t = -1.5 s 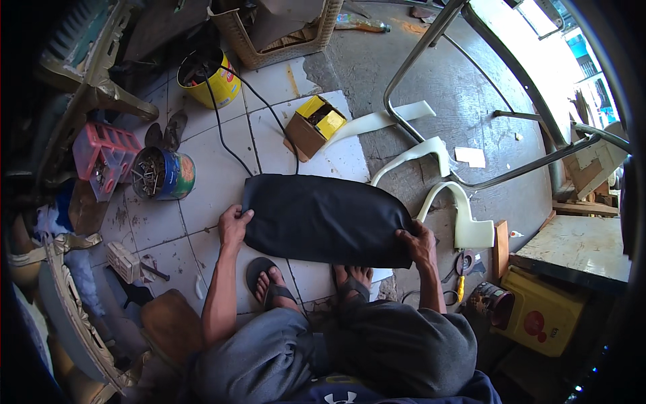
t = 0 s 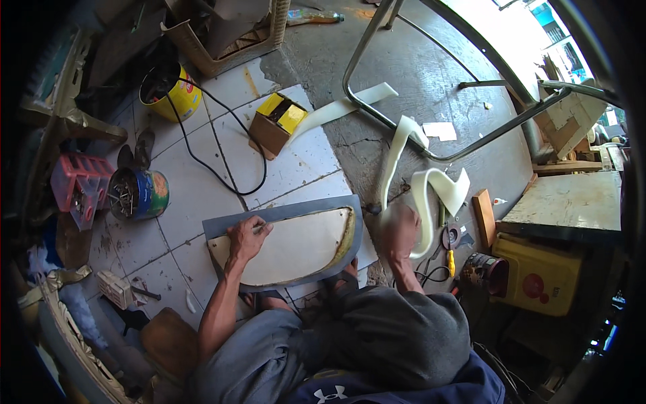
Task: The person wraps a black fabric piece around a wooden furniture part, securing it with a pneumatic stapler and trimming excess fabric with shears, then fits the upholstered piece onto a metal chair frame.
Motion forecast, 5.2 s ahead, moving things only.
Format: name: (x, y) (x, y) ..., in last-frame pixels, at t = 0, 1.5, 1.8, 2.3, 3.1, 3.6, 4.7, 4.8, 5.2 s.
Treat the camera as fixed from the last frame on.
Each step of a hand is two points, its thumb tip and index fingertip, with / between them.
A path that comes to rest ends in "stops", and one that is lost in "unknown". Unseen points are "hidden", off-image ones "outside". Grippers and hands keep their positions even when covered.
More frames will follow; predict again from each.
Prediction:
blue pneumatic stapler: hidden hidden (436, 331) (416, 343) (409, 242) (368, 215) (416, 256) stops
left hand: (272, 225)/(264, 225) (325, 225)/(335, 210) (323, 231)/(342, 225) (317, 236)/(332, 225) (336, 243)/(345, 228) (340, 245)/(346, 231) (215, 241)/(209, 248) (214, 247)/(210, 246) (213, 239)/(220, 233)
right hand: (389, 221)/(399, 205) (347, 227)/(354, 216) (361, 266)/(363, 259) (420, 346)/(428, 342) (406, 256)/(406, 249) (380, 228)/(382, 223) (313, 222)/(312, 206) (267, 226)/(267, 209) (247, 229)/(257, 224)

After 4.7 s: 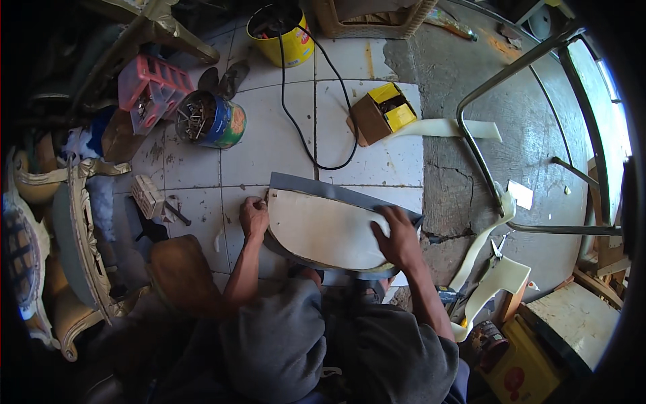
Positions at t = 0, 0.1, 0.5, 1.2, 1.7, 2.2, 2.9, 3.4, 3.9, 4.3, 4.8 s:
wooden panel with black fabric cover: (333, 228) (333, 226) (335, 230) (346, 228) (349, 226) (352, 225) (357, 171) (396, 193) (377, 198) stops
left hand: (268, 196)/(259, 199) (264, 201)/(260, 198) (267, 194)/(276, 191) (287, 179)/(289, 183) (288, 174)/(284, 179) (292, 178)/(289, 174) (357, 124)/(382, 105) (417, 159)/(429, 147) (364, 176)/(377, 138) (378, 158)/(403, 125) (405, 150)/(419, 114)
right hand: (374, 226)/(380, 210) (329, 209)/(336, 192) (308, 202)/(318, 201) (323, 198)/(341, 201) (328, 194)/(345, 199) (331, 194)/(350, 199) (407, 166)/(407, 158) (462, 168)/(466, 139) (449, 169)/(448, 141) (459, 167)/(454, 143) (469, 163)/(465, 142)

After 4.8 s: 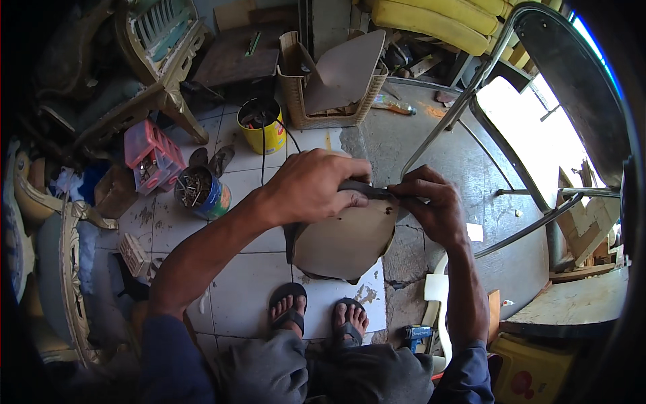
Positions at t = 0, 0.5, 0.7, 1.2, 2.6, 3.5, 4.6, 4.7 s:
wooden panel with black fabric cover: (341, 232) (342, 235) (342, 236) (335, 238) (387, 220) (384, 213) (382, 233) (379, 242)
blue pneumatic stapler: (418, 336) (418, 336) (418, 336) (418, 336) (415, 335) (402, 287) (411, 290) (405, 307)
left hand: (353, 199)/(359, 176) (363, 192)/(369, 180) (362, 193)/(367, 185) (377, 182)/(374, 168) (382, 227)/(381, 218) (378, 218)/(380, 204) (378, 245)/(385, 220) (384, 268)/(386, 247)
right hand: (398, 202)/(392, 188) (392, 201)/(386, 187) (389, 200)/(385, 189) (388, 221)/(379, 209) (408, 344)/(425, 334) (382, 308)/(409, 270) (397, 310)/(407, 296) (398, 324)/(412, 307)

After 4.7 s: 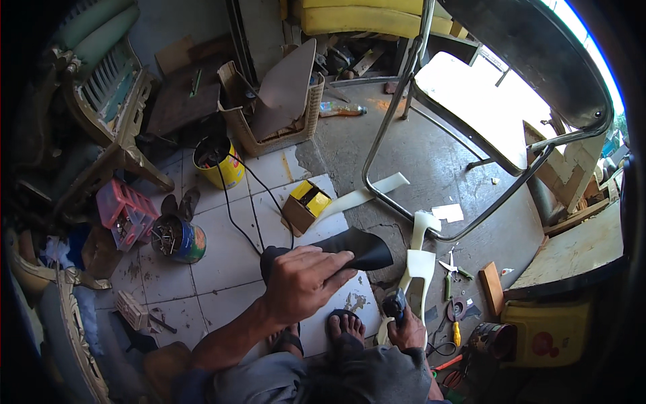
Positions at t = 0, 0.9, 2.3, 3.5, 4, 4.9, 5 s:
wooden panel with black fabric cover: (338, 255) (328, 280) (322, 274) (311, 271) (322, 281) (317, 322) (318, 326)
blue pneumatic stapler: (396, 306) (406, 328) (406, 328) (406, 328) (407, 332) (396, 319) (396, 319)
left hand: (350, 279)/(346, 258) (305, 269)/(289, 266) (285, 260)/(289, 261) (321, 281)/(309, 263) (313, 280)/(314, 267) (324, 306)/(329, 295) (320, 309)/(324, 296)
right hand: (394, 323)/(404, 303) (347, 276)/(358, 272) (360, 264)/(340, 271) (317, 278)/(311, 295) (401, 340)/(417, 333) (341, 301)/(334, 293) (340, 301)/(333, 294)

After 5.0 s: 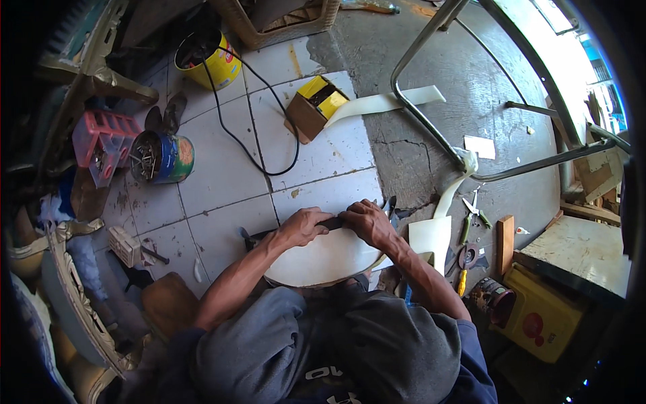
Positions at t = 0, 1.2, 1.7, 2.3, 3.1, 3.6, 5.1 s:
wooden panel with black fabric cover: (321, 252) (326, 272) (320, 269) (321, 261) (342, 226) (336, 222) (328, 182)
blue pneumatic stapler: (408, 288) (408, 288) (408, 288) (408, 288) (389, 236) (379, 229) (419, 262)
long white foam strip with a wide end: (431, 235) (431, 235) (431, 235) (431, 235) (435, 208) (428, 195) (433, 194)
left hand: (325, 231)/(331, 216) (317, 254)/(324, 246) (336, 230)/(335, 228) (326, 243)/(329, 234) (341, 209)/(342, 198) (340, 211)/(342, 197) (306, 196)/(302, 193)
right hand: (349, 225)/(342, 216) (356, 260)/(347, 249) (353, 263)/(349, 249) (376, 271)/(375, 254) (377, 257)/(381, 254) (371, 247)/(373, 239) (412, 280)/(429, 263)

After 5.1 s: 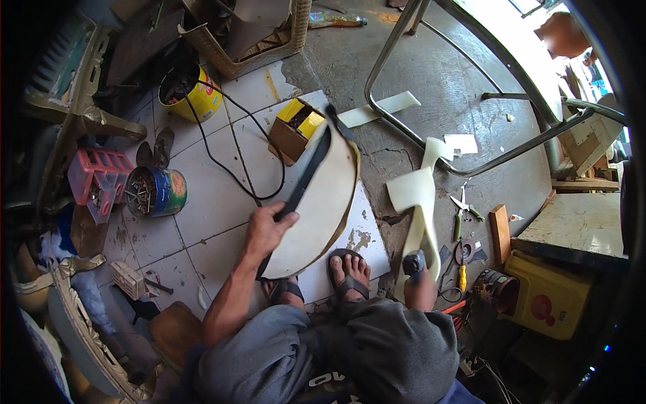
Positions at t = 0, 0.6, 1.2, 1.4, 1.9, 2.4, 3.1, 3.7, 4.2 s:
wooden panel with black fabric cover: (315, 200) (304, 184) (307, 199) (307, 210) (316, 228) (319, 221) (318, 230) (320, 237) (327, 231)
blue pneumatic stapler: (414, 265) (431, 274) (431, 274) (431, 274) (431, 274) (431, 274) (431, 274) (431, 274) (422, 274)
long white foam strip with a wide end: (419, 197) (427, 233) stops
left hand: (296, 217)/(292, 213) (282, 215)/(293, 198) (287, 224)/(293, 211) (299, 235)/(304, 222) (307, 221)/(296, 219) (312, 199)/(309, 195) (304, 215)/(305, 209) (327, 229)/(330, 222) (325, 222)/(323, 211)
right hand: (410, 283)/(425, 264) (352, 190)/(362, 173) (331, 215)/(333, 217) (318, 210)/(322, 205) (315, 217)/(315, 210) (337, 190)/(339, 191) (345, 226)/(334, 205) (351, 255)/(339, 237) (414, 281)/(424, 272)

